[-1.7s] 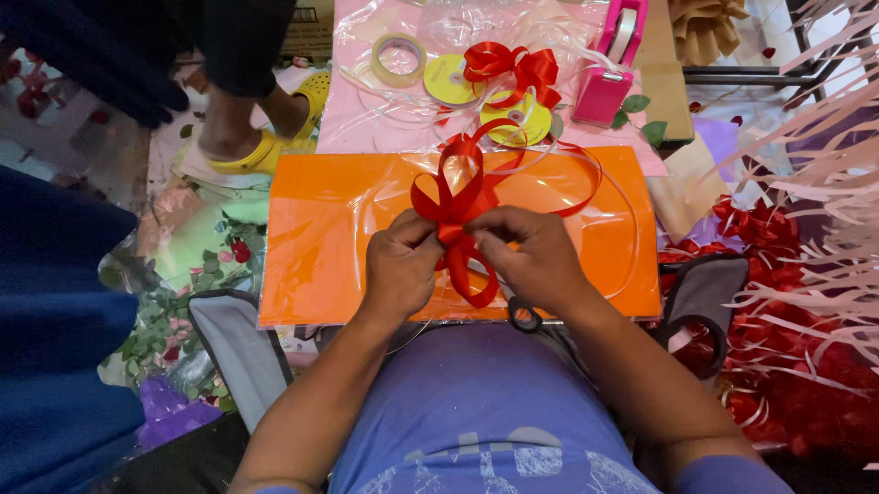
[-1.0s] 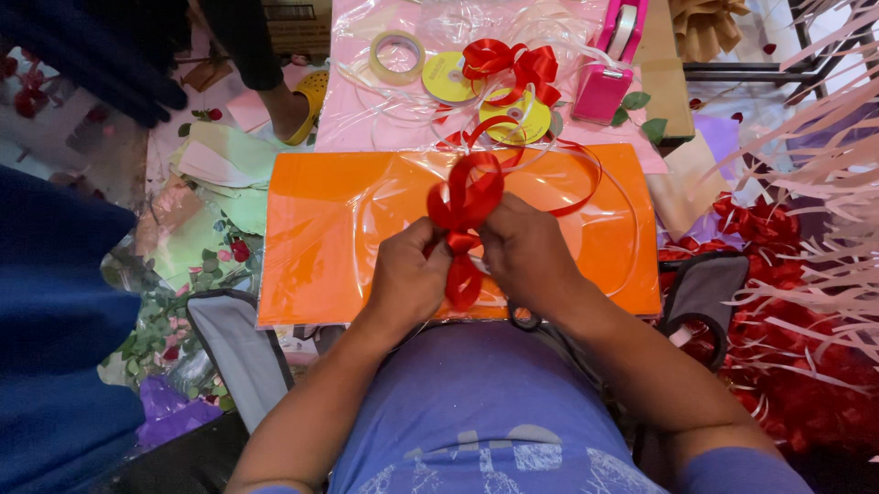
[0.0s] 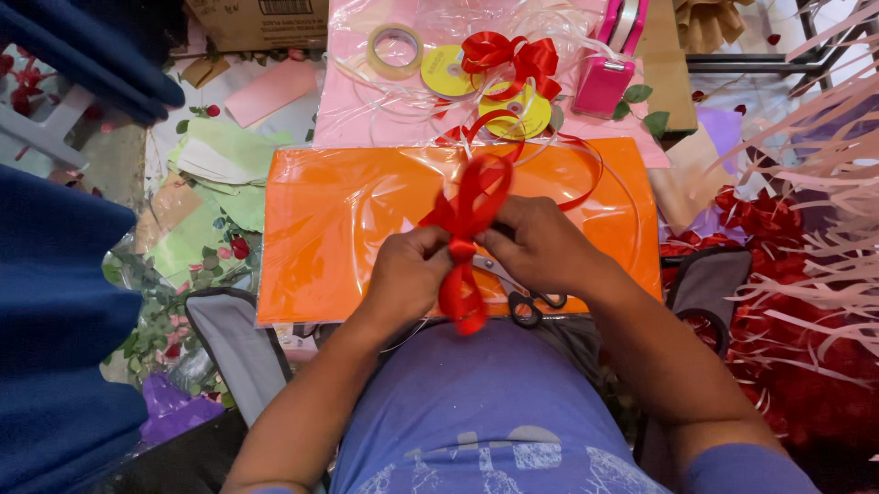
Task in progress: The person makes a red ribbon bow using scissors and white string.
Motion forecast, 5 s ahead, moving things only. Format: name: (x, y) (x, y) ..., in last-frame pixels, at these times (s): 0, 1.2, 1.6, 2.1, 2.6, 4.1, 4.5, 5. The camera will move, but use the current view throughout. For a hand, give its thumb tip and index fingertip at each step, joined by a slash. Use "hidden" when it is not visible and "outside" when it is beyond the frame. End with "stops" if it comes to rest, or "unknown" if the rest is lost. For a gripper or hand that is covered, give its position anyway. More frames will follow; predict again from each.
red ribbon bow with long loops: (464, 243) (459, 249) (464, 243) (459, 233) (457, 232) (443, 225) (416, 206) (424, 215)
left hand: (458, 250)/(466, 246) (466, 254)/(465, 255) (471, 246)/(473, 251) (456, 235)/(459, 237) (455, 240)/(456, 233) (444, 231)/(445, 222) (409, 209)/(412, 201) (409, 217)/(418, 211)
right hand: (475, 234)/(473, 234) (478, 230)/(477, 231) (473, 216)/(474, 221) (467, 228)/(467, 221) (468, 237)/(460, 229) (499, 198)/(496, 193) (468, 257)/(459, 262) (515, 227)/(511, 227)

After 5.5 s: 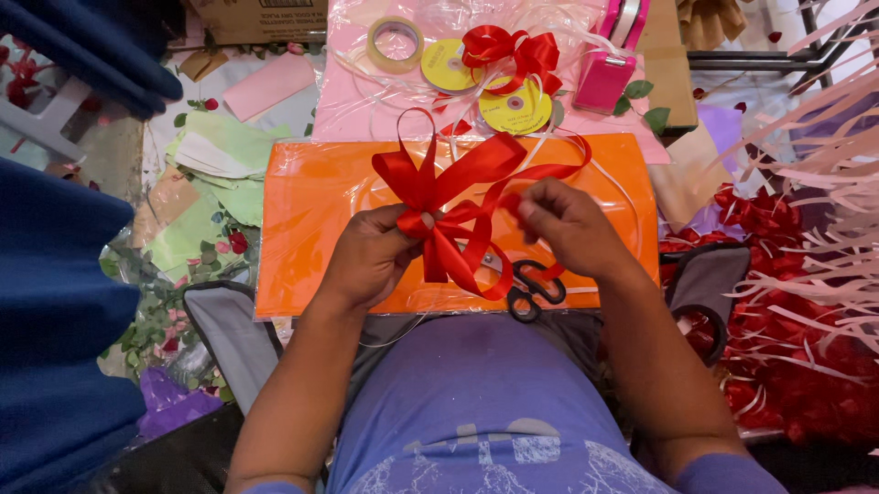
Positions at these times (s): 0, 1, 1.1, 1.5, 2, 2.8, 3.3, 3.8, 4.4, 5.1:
red ribbon bow with long loops: (437, 213) (426, 214) (437, 220) (441, 223) (458, 237) (455, 243) (422, 236) (438, 233) (444, 237) (421, 231)
left hand: (435, 220)/(435, 223) (414, 219)/(415, 221) (424, 226)/(428, 230) (427, 229)/(431, 234) (448, 241)/(447, 248) (451, 249)/(451, 261) (402, 247)/(404, 254) (429, 236)/(437, 239) (441, 239)/(442, 249) (409, 237)/(413, 241)
right hand: (527, 208)/(522, 205) (539, 245)/(527, 224) (527, 251)/(521, 258) (508, 248)/(503, 243) (493, 240)/(490, 235) (507, 216)/(499, 212) (589, 166)/(576, 160) (510, 217)/(504, 203) (504, 226)/(506, 191) (604, 180)/(646, 110)

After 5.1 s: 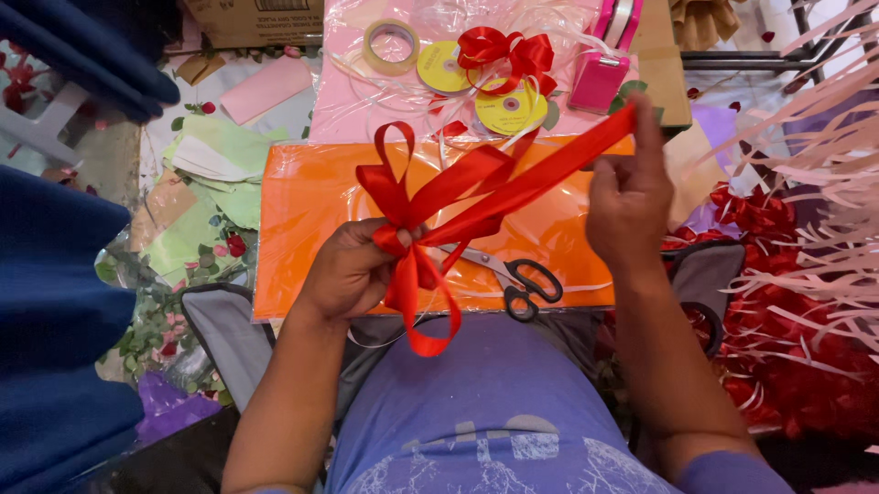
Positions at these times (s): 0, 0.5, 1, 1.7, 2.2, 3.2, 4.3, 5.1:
red ribbon bow with long loops: (416, 231) (398, 224) (434, 228) (443, 245) (447, 232) (444, 215) (385, 211) (373, 196)
black-handled scissors: (512, 276) (512, 276) (512, 276) (512, 276) (512, 276) (512, 276) (501, 271) (536, 301)
left hand: (405, 236)/(408, 240) (392, 233)/(393, 237) (432, 238)/(437, 224) (442, 249)/(446, 262) (447, 231)/(447, 239) (444, 225)/(444, 222) (385, 214)/(386, 216) (357, 205)/(367, 201)
right hand: (597, 177)/(637, 108) (541, 186)/(546, 150) (479, 230)/(479, 213) (481, 217)/(471, 222) (469, 236)/(469, 232) (456, 223)/(458, 221) (522, 308)/(535, 287) (528, 349)/(527, 324)

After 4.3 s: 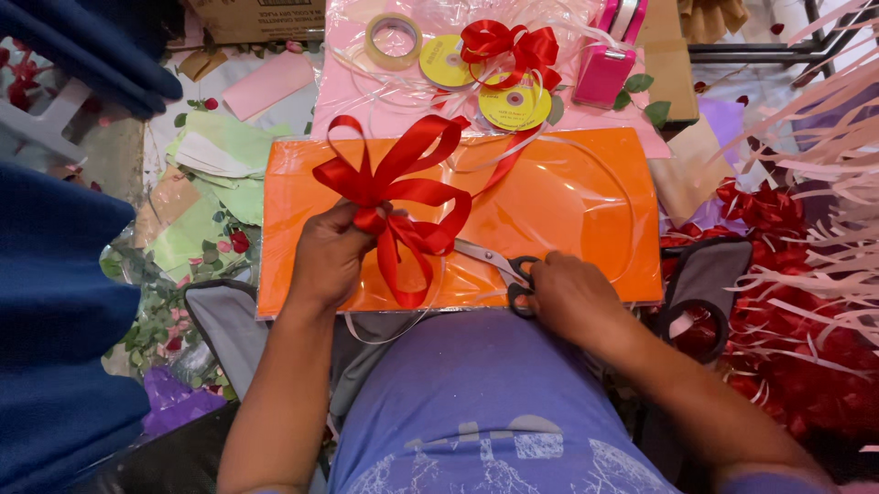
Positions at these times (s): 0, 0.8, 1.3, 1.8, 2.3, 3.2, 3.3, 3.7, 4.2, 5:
red ribbon bow with long loops: (389, 209) (377, 194) (363, 197) (375, 214) (408, 214) (364, 194) (368, 198) (414, 226) (427, 215) (414, 221)
black-handled scissors: (505, 269) (541, 300) (534, 314) (548, 339) (493, 303) (521, 270) (517, 269) (559, 266) stops
left hand: (388, 212)/(390, 214) (361, 203)/(371, 199) (343, 206)/(356, 201) (368, 227)/(377, 214) (399, 232)/(401, 221) (349, 200)/(359, 197) (356, 207)/(368, 202) (399, 232)/(408, 233) (427, 226)/(429, 220) (412, 231)/(415, 228)
right hand: (526, 306)/(539, 284) (533, 347)/(532, 322) (546, 366)/(552, 348) (597, 403)/(558, 374) (513, 340)/(493, 342) (547, 314)/(555, 279) (535, 316)/(538, 279) (506, 183)/(493, 183) (497, 216)/(494, 204) (444, 244)/(422, 231)

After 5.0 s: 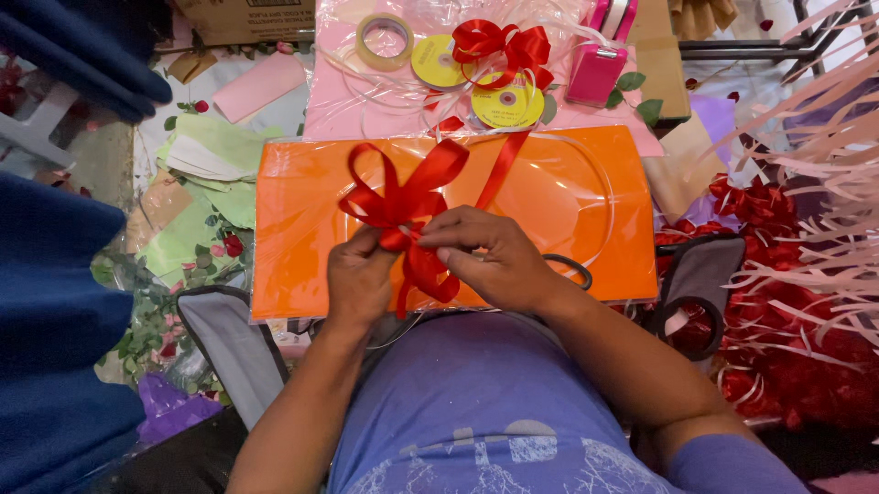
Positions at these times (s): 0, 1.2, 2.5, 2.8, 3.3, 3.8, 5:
red ribbon bow with long loops: (409, 224) (360, 230) (402, 240) (483, 274) (506, 280) (465, 227) (444, 223)
thin white string: (586, 155) (468, 182) hidden (461, 179) (468, 215) (479, 226) (529, 235)
left hand: (407, 233)/(410, 230) (349, 241)/(352, 236) (390, 252)/(401, 247) (469, 276)/(476, 275) (480, 288)/(487, 287) (455, 244)/(458, 244) (428, 234)/(441, 230)
right hand: (439, 247)/(417, 234) (470, 146)/(475, 149) unknown

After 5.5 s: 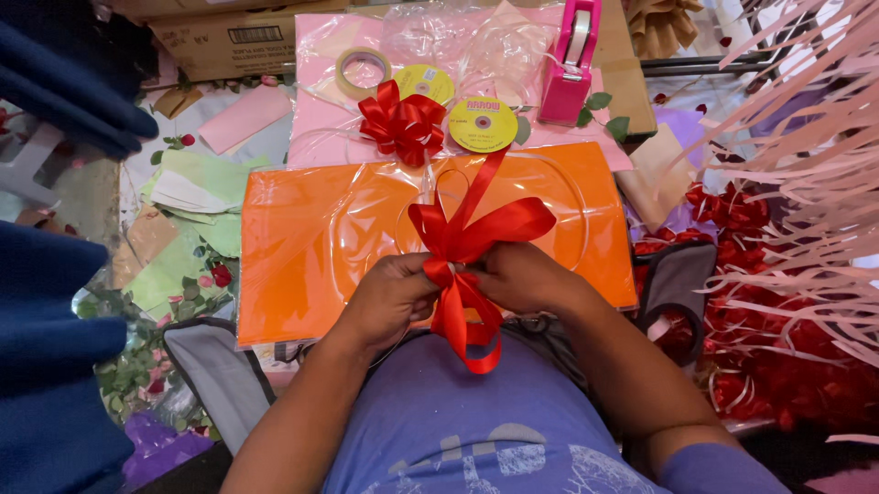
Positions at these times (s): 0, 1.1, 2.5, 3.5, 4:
red ribbon bow with long loops: (460, 261) (441, 243) (454, 233) (544, 309) (378, 158)
thin white string: (450, 269) (492, 248) (424, 249) (471, 256) (415, 176)
left hand: (451, 274)/(448, 279) (439, 254)/(438, 258) (429, 263)/(438, 269) (500, 306)/(509, 310) (354, 173)/(372, 153)
right hand: (458, 272)/(464, 276) (523, 279)/(514, 242) (453, 271)/(435, 247) (478, 143)/(475, 150) (471, 181)/(489, 192)

